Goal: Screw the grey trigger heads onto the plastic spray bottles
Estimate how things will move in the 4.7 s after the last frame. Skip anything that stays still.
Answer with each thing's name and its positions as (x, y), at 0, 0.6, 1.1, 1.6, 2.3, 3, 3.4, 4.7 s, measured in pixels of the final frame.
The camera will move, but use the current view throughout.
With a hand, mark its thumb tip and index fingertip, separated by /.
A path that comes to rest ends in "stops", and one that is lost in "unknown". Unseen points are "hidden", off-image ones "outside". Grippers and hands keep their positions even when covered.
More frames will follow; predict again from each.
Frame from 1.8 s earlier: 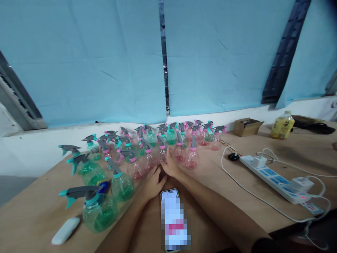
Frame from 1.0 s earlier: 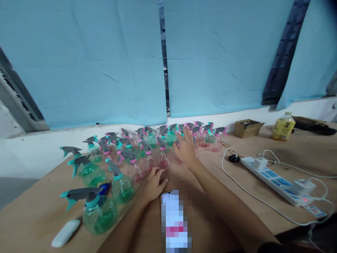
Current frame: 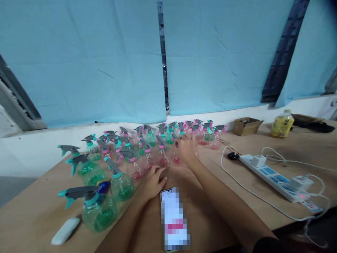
pink spray bottle with grey trigger: (177, 153) (173, 157) (171, 163) (169, 168) (170, 168) (170, 168) (171, 168) (177, 158)
left hand: (166, 178)/(166, 169) (164, 175)/(165, 168) (156, 172)/(160, 171) (157, 172)/(160, 171) (158, 172)/(161, 172) (157, 173)/(161, 175) (158, 173)/(162, 173) (159, 173)/(163, 173)
right hand: (176, 142)/(174, 143) (171, 146)/(171, 144) (166, 151)/(166, 142) (163, 159)/(158, 159) (165, 160)/(159, 158) (165, 160)/(160, 160) (166, 160)/(160, 161) (174, 146)/(177, 140)

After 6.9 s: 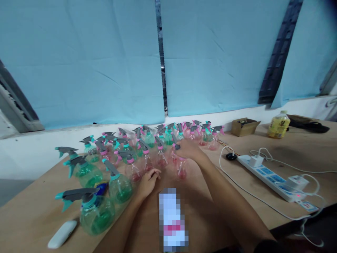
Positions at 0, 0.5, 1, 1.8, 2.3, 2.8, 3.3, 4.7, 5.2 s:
pink spray bottle with grey trigger: (182, 162) (167, 167) (165, 169) (169, 168) (170, 168) (170, 168) (170, 167) (190, 163) (196, 155)
left hand: (158, 172)/(161, 173) (156, 171)/(159, 172) (155, 171)/(158, 173) (156, 171)/(160, 173) (156, 171)/(160, 173) (156, 171)/(160, 173) (156, 171)/(160, 173) (142, 209)/(140, 207) unknown
right hand: (177, 151)/(178, 152) (160, 154)/(159, 155) (159, 161)/(155, 154) (165, 159)/(160, 157) (166, 159)/(161, 158) (165, 159)/(161, 158) (164, 158)/(158, 155) (189, 154)/(189, 148) (193, 150)/(194, 143)

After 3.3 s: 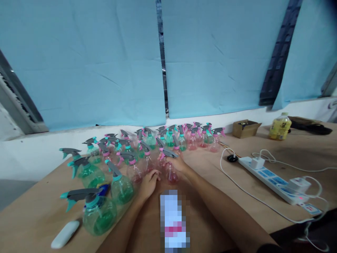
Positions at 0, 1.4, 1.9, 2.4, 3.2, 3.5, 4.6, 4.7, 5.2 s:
pink spray bottle with grey trigger: (172, 169) (192, 164) (197, 157) stops
green spray bottle with grey trigger: (98, 212) (98, 212) (98, 212) (112, 214) (163, 176) (169, 168) stops
left hand: (158, 172)/(161, 175) (144, 210)/(142, 208) unknown
right hand: (166, 160)/(160, 156) (190, 156)/(190, 150) (194, 152)/(195, 145) (195, 150)/(207, 139) (156, 180)/(148, 171) (164, 165)/(158, 158) (166, 160)/(160, 157) stops

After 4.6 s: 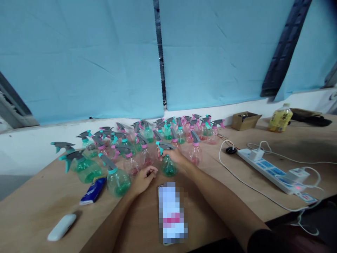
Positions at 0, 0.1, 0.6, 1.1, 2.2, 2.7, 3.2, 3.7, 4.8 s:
green spray bottle with grey trigger: (168, 162) (168, 161) (168, 162) (168, 162) (166, 162) (143, 180) (104, 204) (99, 203) (99, 203)
green spray bottle with grey trigger: (118, 179) (118, 179) (118, 179) (118, 179) (118, 179) (118, 179) (118, 179) (118, 179) (130, 165)
right hand: (163, 153)/(157, 150) (163, 153)/(156, 149) (162, 152)/(156, 148) (163, 153)/(156, 149) (163, 147)/(163, 150) (145, 149)/(148, 157) (94, 188)/(99, 185) (100, 178)/(101, 177) (130, 150)/(130, 145)

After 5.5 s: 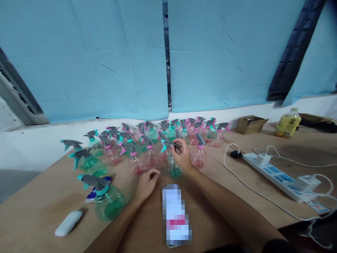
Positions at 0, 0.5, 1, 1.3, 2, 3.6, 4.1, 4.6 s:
green spray bottle with grey trigger: (174, 162) (171, 165) (172, 165) (172, 165) (172, 165) (129, 172) (122, 178) (121, 179)
right hand: (171, 147)/(174, 141) (166, 155)/(160, 152) (167, 155)/(160, 153) (167, 155)/(161, 153) (168, 155)/(161, 152) (124, 155)/(124, 155) (112, 166)/(116, 169) (121, 154)/(124, 152)

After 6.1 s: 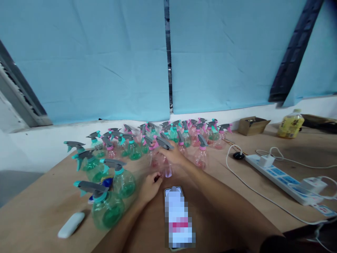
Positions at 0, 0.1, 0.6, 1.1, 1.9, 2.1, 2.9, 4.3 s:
pink spray bottle with grey trigger: (166, 162) (170, 163) (173, 165) (172, 165) (171, 165) (171, 165) (170, 165) (160, 160)
right hand: (159, 150)/(153, 145) (164, 153)/(158, 149) (167, 157)/(162, 155) (167, 157)/(164, 156) (166, 156)/(163, 154) (165, 156)/(163, 154) (164, 156)/(161, 155) (154, 146)/(153, 146)

